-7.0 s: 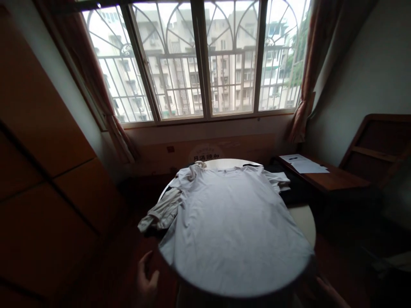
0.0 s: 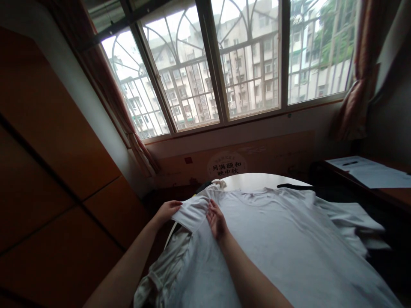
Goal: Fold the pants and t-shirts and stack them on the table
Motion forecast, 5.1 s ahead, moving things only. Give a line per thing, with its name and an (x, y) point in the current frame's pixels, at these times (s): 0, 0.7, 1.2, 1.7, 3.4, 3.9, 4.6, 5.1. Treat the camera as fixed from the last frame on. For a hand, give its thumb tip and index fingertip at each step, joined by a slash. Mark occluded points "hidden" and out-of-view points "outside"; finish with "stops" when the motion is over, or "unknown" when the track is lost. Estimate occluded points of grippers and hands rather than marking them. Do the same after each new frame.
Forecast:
white t-shirt: (263, 250) (260, 247) (260, 245) (260, 245) (269, 249) (269, 248) (270, 248) (273, 249)
left hand: (181, 209)/(182, 206) (209, 202)/(209, 194) unknown

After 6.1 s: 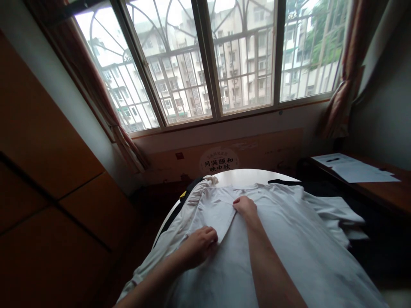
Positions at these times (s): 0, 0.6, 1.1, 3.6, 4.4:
white t-shirt: (260, 244) (257, 243) (257, 241) (248, 272) (247, 245)
left hand: (214, 246)/(216, 248) (215, 206)/(213, 197) (229, 218)/(225, 205) unknown
right hand: (236, 206)/(234, 204) (238, 209)/(233, 202) (241, 194)/(238, 189) (402, 261)/(384, 243) (350, 188)/(346, 191)

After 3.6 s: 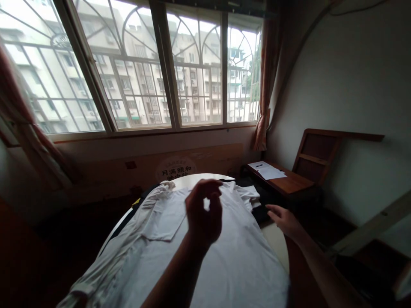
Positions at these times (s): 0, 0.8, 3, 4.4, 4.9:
white t-shirt: (196, 250) (198, 237) (194, 238) (198, 232) (198, 235)
right hand: (267, 211)/(264, 206) (255, 180)/(255, 183) (251, 213)/(247, 201) stops

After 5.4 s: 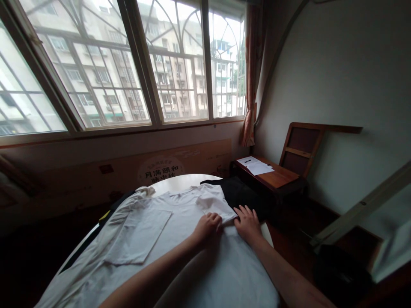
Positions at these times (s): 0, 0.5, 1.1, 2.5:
left hand: (220, 230)/(220, 225) (214, 217)/(215, 219) (223, 194)/(223, 189) (230, 204)/(223, 196)
right hand: (237, 219)/(235, 208) (236, 220)/(234, 208) (236, 218)/(230, 218) (238, 220)/(235, 220)

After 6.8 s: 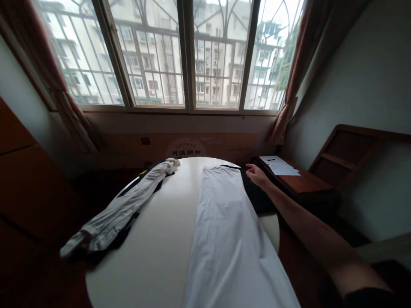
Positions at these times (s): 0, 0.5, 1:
white t-shirt: (229, 235) (227, 238) (228, 254)
right hand: (246, 174)/(246, 168) outside outside

